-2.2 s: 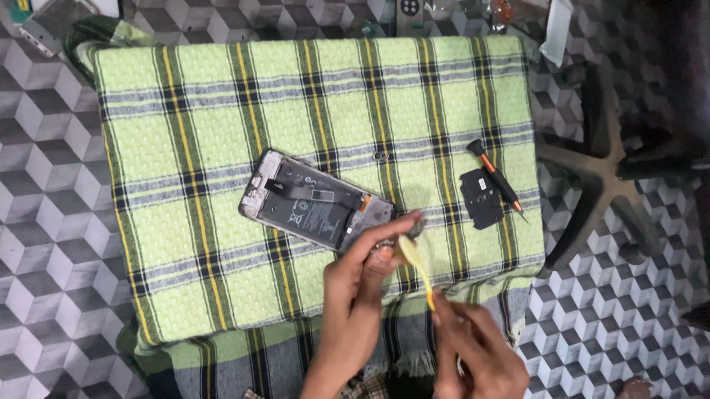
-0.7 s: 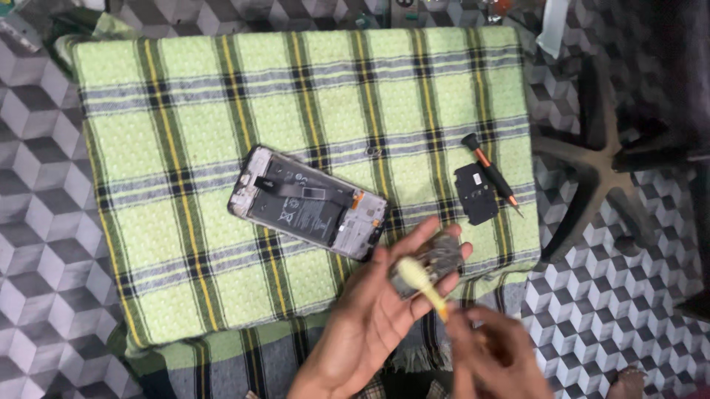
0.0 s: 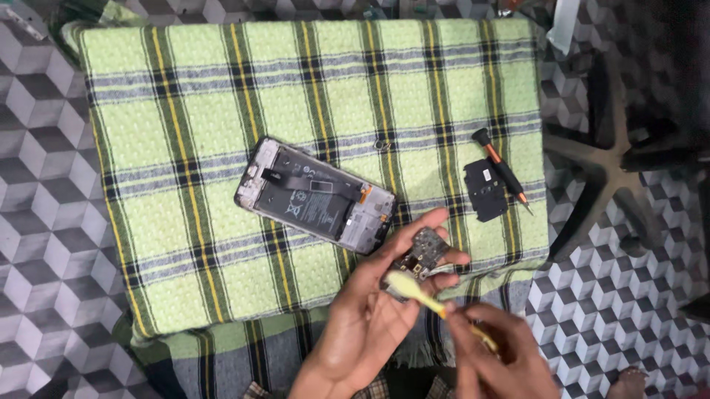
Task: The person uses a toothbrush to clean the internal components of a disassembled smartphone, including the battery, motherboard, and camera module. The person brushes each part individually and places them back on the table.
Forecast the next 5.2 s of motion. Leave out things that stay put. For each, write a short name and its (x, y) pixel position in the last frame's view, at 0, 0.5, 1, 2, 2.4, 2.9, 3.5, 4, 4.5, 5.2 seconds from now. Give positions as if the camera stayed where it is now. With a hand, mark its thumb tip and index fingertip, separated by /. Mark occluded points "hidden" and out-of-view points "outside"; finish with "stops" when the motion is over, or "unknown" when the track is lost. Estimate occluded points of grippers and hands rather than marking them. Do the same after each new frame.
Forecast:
yellow toothbrush: (440, 309) (421, 355) (443, 361) (450, 307) (459, 253) (476, 253) (475, 241) (489, 243) (456, 261) (469, 279)
phone motherboard: (417, 262) (400, 279) (396, 282) (439, 246) (408, 234) (404, 251) (407, 271) (401, 271) (403, 269) (406, 237)
left hand: (390, 245)/(439, 219) (388, 252)/(396, 245) (386, 254)/(391, 253) (393, 249)/(397, 239) (410, 259)/(407, 212) (405, 271)/(410, 232) (412, 289)/(416, 249) (409, 286)/(414, 246) (415, 292)/(419, 247) (360, 252)/(392, 213)
right hand: (456, 335)/(448, 320) (433, 364)/(436, 369) (459, 367)/(456, 360) (458, 328)/(460, 310) (468, 282)/(467, 260) (511, 261)/(487, 253) (493, 232)/(469, 237) (515, 245)/(489, 238) (449, 258)/(450, 263) (491, 283)/(463, 269)

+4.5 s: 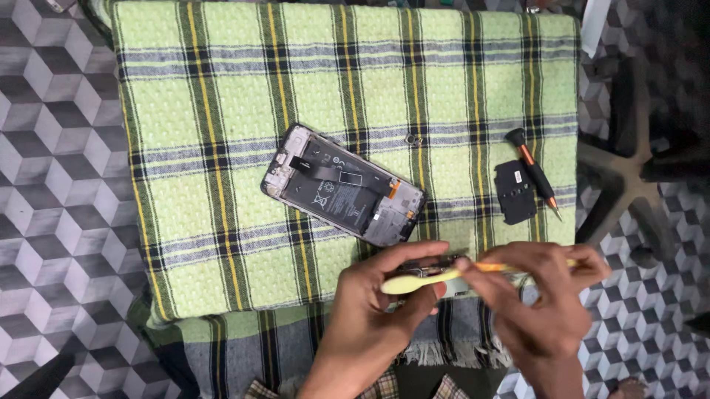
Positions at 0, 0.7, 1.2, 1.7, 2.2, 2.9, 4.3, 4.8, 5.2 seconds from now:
yellow toothbrush: (484, 267) (495, 285) (507, 266) (512, 275) (517, 277) (479, 292) (485, 291) (509, 276) (472, 286)
phone motherboard: (427, 272) (439, 241) (435, 240) (434, 250) (433, 247) (432, 246) (442, 255) (443, 255) (428, 257)
left hand: (439, 296)/(445, 250) (389, 254)/(424, 214) (388, 256)/(412, 232) (395, 252)/(421, 228) (394, 255)/(420, 224) (377, 253)/(418, 228) (410, 282)/(401, 213) (403, 299)/(401, 216) (422, 284)/(412, 220)
right hand: (476, 263)/(478, 269) (517, 291)/(491, 275) (510, 293)/(507, 271) (514, 289)/(521, 276) (523, 297)/(525, 280) (488, 293)/(480, 293) (507, 288)/(496, 276) (514, 315)/(516, 293) (495, 303)/(495, 292)

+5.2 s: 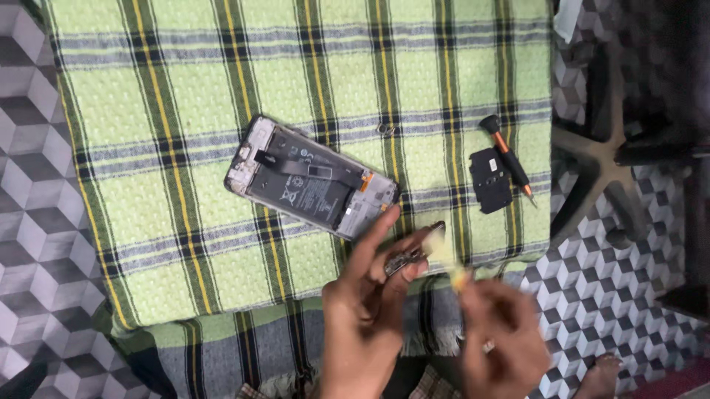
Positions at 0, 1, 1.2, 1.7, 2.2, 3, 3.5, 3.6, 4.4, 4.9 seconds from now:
yellow toothbrush: (457, 277) (457, 300) (442, 310) (461, 301) (421, 328) (424, 304) (426, 325) (420, 329) (440, 290) (432, 339)
phone motherboard: (413, 250) (423, 243) (430, 245) (430, 244) (388, 278) (384, 279) (372, 277) (377, 275) (390, 284) (432, 314)
left hand: (407, 277)/(396, 213) (428, 290)/(428, 227) (416, 276)/(425, 237) (415, 266)/(426, 238) (360, 260)/(408, 264) (309, 236)/(424, 213) (301, 238)/(419, 230) (302, 238)/(418, 230) (335, 238)/(429, 226) (400, 262)/(416, 246)
right hand: (480, 293)/(479, 283) (473, 325)/(466, 306) (440, 344)/(438, 315) (474, 311)/(467, 301) (436, 349)/(429, 332) (425, 323)/(420, 311) (425, 366)/(416, 350) (426, 357)/(419, 344) (451, 320)/(449, 306) (451, 336)/(452, 323)

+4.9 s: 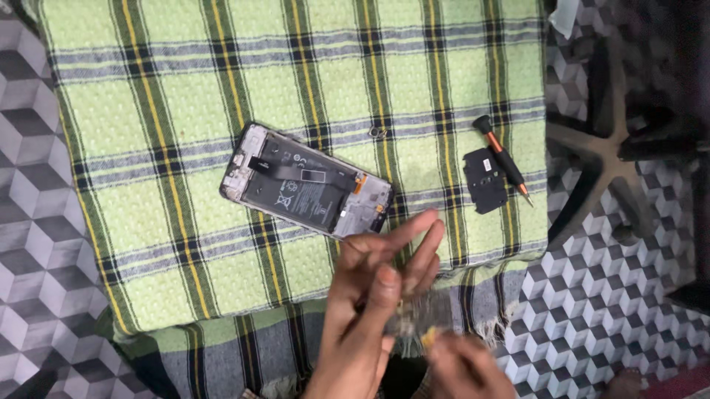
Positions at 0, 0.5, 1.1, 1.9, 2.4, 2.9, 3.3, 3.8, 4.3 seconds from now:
yellow toothbrush: (428, 338) (479, 305) (515, 210) (531, 290) (437, 337) (435, 340) (453, 302) (472, 340) (451, 303)
phone motherboard: (419, 314) (425, 299) (264, 279) (192, 245) stops
black plastic motherboard cover: (485, 180) (485, 180) (485, 180) (420, 319) (395, 316) (403, 314) (408, 308) (392, 300) (401, 300)
left hand: (386, 262)/(404, 245) (417, 307)/(419, 269) (288, 273)/(264, 253) (389, 358)/(381, 286) (392, 333)/(393, 261) (388, 329)/(385, 279) (394, 323)/(389, 274) (384, 335)/(389, 254) (391, 318)/(392, 256)
right hand: (447, 335)/(447, 322) (479, 326)/(486, 305) (488, 209)/(517, 193) (453, 294)/(467, 265) (445, 344)/(444, 321) (463, 346)/(465, 327) (474, 329)/(473, 317) (478, 369)/(475, 352) (473, 330)/(470, 310)

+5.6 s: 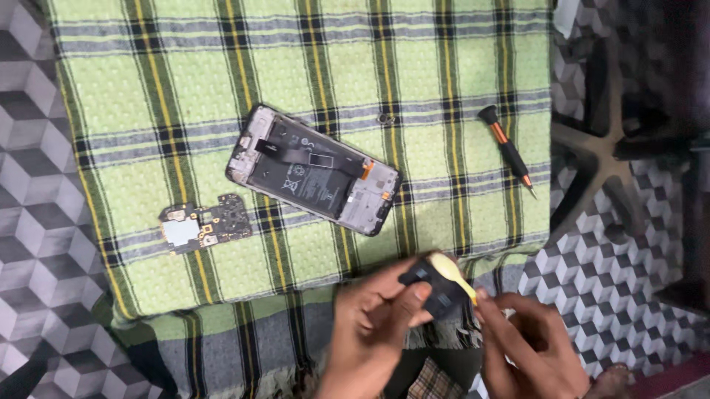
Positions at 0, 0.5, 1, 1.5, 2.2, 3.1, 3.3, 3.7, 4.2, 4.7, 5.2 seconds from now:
yellow toothbrush: (473, 296) (502, 301) (465, 315) (449, 318) (461, 319) (469, 300) (459, 308) (459, 280) (437, 292) (439, 285) (440, 294)
black plastic motherboard cover: (434, 287) (432, 288) (412, 277) (406, 273) (402, 287) (415, 270) (432, 254) (407, 212) (406, 216) (388, 221) (403, 251)
left hand: (427, 285)/(437, 256) (421, 288)/(428, 250) (427, 298)/(414, 251) (413, 290)/(412, 257) (410, 300)/(414, 268) (424, 294)/(424, 252) (423, 293)/(436, 245) (410, 232)/(407, 199) (402, 241)/(377, 202) (387, 237)/(367, 208) (405, 256)/(403, 223)
right hand: (488, 323)/(487, 300) (504, 334)/(502, 307) (479, 338)/(479, 319) (453, 359)/(441, 330) (486, 348)/(475, 329) (474, 337)/(471, 313) (460, 333)/(456, 309) (468, 304)/(464, 282) (436, 312)/(435, 293) (445, 311)/(443, 280) (430, 320)/(427, 288)

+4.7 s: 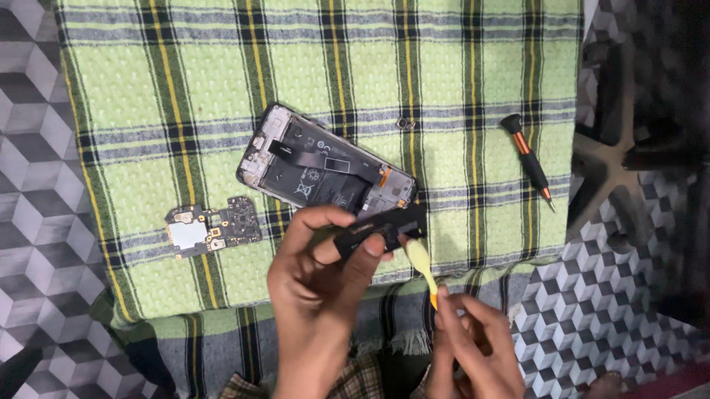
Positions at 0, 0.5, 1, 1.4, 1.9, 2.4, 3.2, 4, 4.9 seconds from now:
yellow toothbrush: (433, 293) (433, 300) (433, 283) (420, 314) (403, 341) (451, 307) (442, 302) (458, 300) (475, 293)
black plastic motherboard cover: (382, 231) (397, 261) (379, 250) (379, 252) (381, 284) (395, 273) (404, 267) (401, 255) (396, 268)
left hand: (381, 248)/(360, 218) (399, 266)/(397, 231) (378, 261)/(372, 226) (380, 262)/(373, 231) (341, 272)/(399, 263) (380, 258)/(393, 243) (406, 291)/(408, 228) (342, 270)/(405, 234) (385, 270)/(408, 244)
right hand: (438, 318)/(436, 288) (423, 327)/(420, 295) (456, 318)/(456, 291) (418, 346)/(411, 314) (425, 346)/(426, 333) (454, 341)/(452, 310) (454, 325)/(440, 293) (463, 314)/(449, 299) (494, 322)/(483, 285)

